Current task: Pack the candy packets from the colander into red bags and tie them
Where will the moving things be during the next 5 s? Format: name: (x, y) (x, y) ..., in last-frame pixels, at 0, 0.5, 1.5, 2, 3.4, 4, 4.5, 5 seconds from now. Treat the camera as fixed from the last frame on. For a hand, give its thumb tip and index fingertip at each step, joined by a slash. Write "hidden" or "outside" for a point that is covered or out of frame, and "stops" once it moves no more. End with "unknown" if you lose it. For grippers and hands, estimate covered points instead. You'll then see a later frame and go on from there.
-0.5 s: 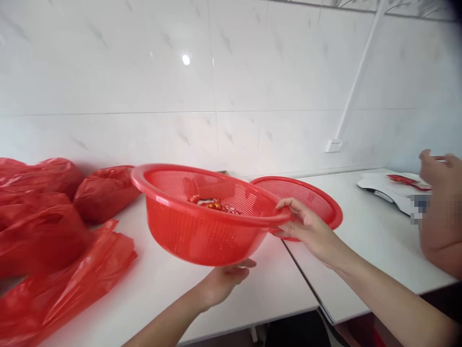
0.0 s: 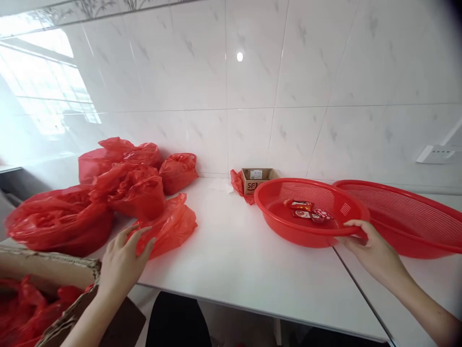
thin red plastic bag: (166, 227) (226, 240) (248, 259) (250, 263) (277, 287) (264, 285) (268, 286) (268, 285)
red and yellow candy packet: (300, 205) (300, 205) (300, 205) (300, 205) (304, 212) (259, 267) (272, 276) (272, 276)
dark red candy packets: (303, 214) (303, 214) (303, 214) (303, 214) (303, 214) (303, 214) (302, 225) (298, 218)
left hand: (151, 237)/(149, 228) (224, 269)/(232, 265) (247, 244)/(240, 223) (222, 246)/(226, 230) (231, 247)/(234, 237) (229, 255)/(232, 236) (229, 257)/(231, 236) (229, 253)/(230, 236)
right hand: (338, 233)/(346, 227) (349, 252)/(360, 238) (261, 279)/(261, 249) (264, 277)/(269, 250) (309, 219)/(307, 214) (274, 275)/(257, 271) (302, 249)/(296, 240) (299, 222)/(294, 218)

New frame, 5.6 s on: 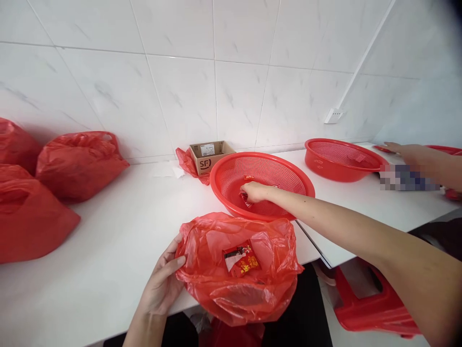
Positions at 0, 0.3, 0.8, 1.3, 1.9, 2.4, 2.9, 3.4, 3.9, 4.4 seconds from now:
dark red candy packets: (245, 197) (234, 195) (206, 251) stops
red candy packet with white dots: (276, 190) (276, 190) (276, 190) (270, 192) (216, 251) (219, 266) stops
small orange-red candy packet: (248, 178) (248, 178) (248, 178) (248, 178) (248, 178) (239, 173) (259, 187) (239, 287) stops
right hand: (249, 206)/(244, 201) (228, 205)/(234, 196) (213, 230)/(212, 223) (275, 204)/(267, 198) (225, 251)/(215, 252) (237, 175)/(235, 172) (249, 184)/(249, 181) (246, 222)/(239, 211) (278, 191)/(270, 181) (274, 195)/(273, 183)

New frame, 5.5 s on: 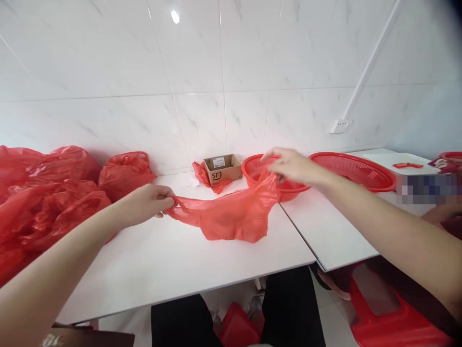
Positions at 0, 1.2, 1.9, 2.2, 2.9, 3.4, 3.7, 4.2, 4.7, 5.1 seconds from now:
thin red plastic bag: (231, 214) (220, 205) (228, 228) (226, 232) (229, 235) (227, 229) (226, 229) (212, 207) (218, 215) (220, 228)
left hand: (176, 198)/(171, 203) (182, 178)/(181, 160) (223, 246)/(218, 229) (217, 244)/(215, 232) (223, 247)/(226, 234) (215, 228)/(215, 232) (221, 214)/(217, 208) (172, 172)/(178, 165) (218, 195)/(220, 180) (219, 182)/(218, 194)
right hand: (268, 168)/(263, 162) (254, 163)/(250, 155) (230, 231)/(228, 225) (235, 225)/(231, 222) (232, 233)/(230, 229) (235, 219)/(235, 208) (233, 195)/(234, 191) (232, 178)/(230, 159) (215, 168)/(219, 182) (216, 184)/(214, 182)

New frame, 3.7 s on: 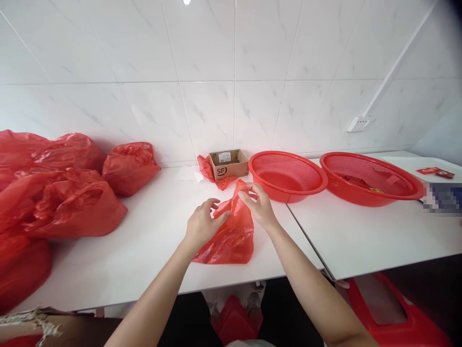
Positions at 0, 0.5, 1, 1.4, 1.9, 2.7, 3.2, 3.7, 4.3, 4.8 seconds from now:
thin red plastic bag: (230, 231) (217, 211) (223, 220) (225, 233) (220, 214) (227, 228) (226, 229) (231, 233) (205, 232) outside
left hand: (225, 213)/(221, 207) (174, 168)/(182, 160) (224, 196)/(226, 178) (225, 181)/(223, 194) (226, 198)/(223, 201) (200, 216)/(206, 223) (194, 219)/(198, 230) (215, 230)/(227, 222) (190, 212)/(199, 221) outside
right hand: (239, 195)/(240, 191) (240, 178)/(239, 156) (222, 167)/(226, 182) (222, 183)/(220, 180) (225, 187)/(221, 190) (254, 199)/(256, 207) (255, 204)/(256, 211) (238, 223)/(232, 219) (255, 220)/(251, 216) (248, 227)/(247, 227)

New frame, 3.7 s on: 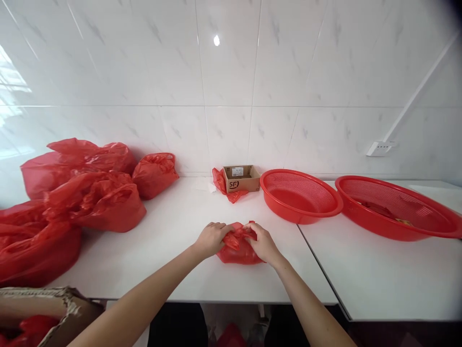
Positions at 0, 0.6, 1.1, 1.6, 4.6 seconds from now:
thin red plastic bag: (238, 246) (214, 239) outside outside hidden
large stuffed red bag: (107, 202) (107, 202) (107, 202) (107, 202) (244, 220)
small stuffed red bag: (154, 174) (154, 174) (154, 174) (154, 174) (142, 184)
left hand: (223, 241)/(235, 234) (202, 219)/(209, 229) outside (24, 245)/(14, 248) (136, 191)/(122, 188)
right hand: (246, 237)/(240, 232) (263, 236)/(259, 232) (255, 243)/(255, 243) (254, 244)/(253, 244) (257, 240)/(266, 226)

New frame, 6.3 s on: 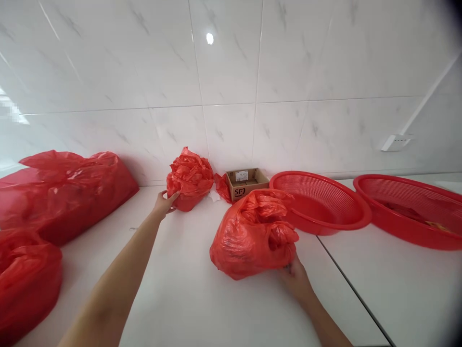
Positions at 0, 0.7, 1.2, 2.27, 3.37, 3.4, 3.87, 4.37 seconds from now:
red plastic colander: (320, 202) (320, 202) (320, 202) (320, 202) (320, 202) (320, 202) (326, 201) (423, 211)
red plastic colander: (411, 210) (411, 210) (411, 210) (411, 210) hidden hidden outside (340, 213)
large stuffed red bag: hidden (198, 224) (175, 228) (151, 233) stops
small stuffed red bag: (190, 179) (201, 184) stops
thin red plastic bag: hidden hidden hidden (261, 244) (235, 229) (237, 228) (270, 204) (284, 271)
left hand: (175, 193)/(170, 192) (168, 242)/(159, 234) (171, 251)/(146, 230) (190, 248)/(169, 217) (220, 238)/(218, 237) (225, 232)/(223, 231) (270, 193)/(271, 194) (286, 241)/(287, 238)

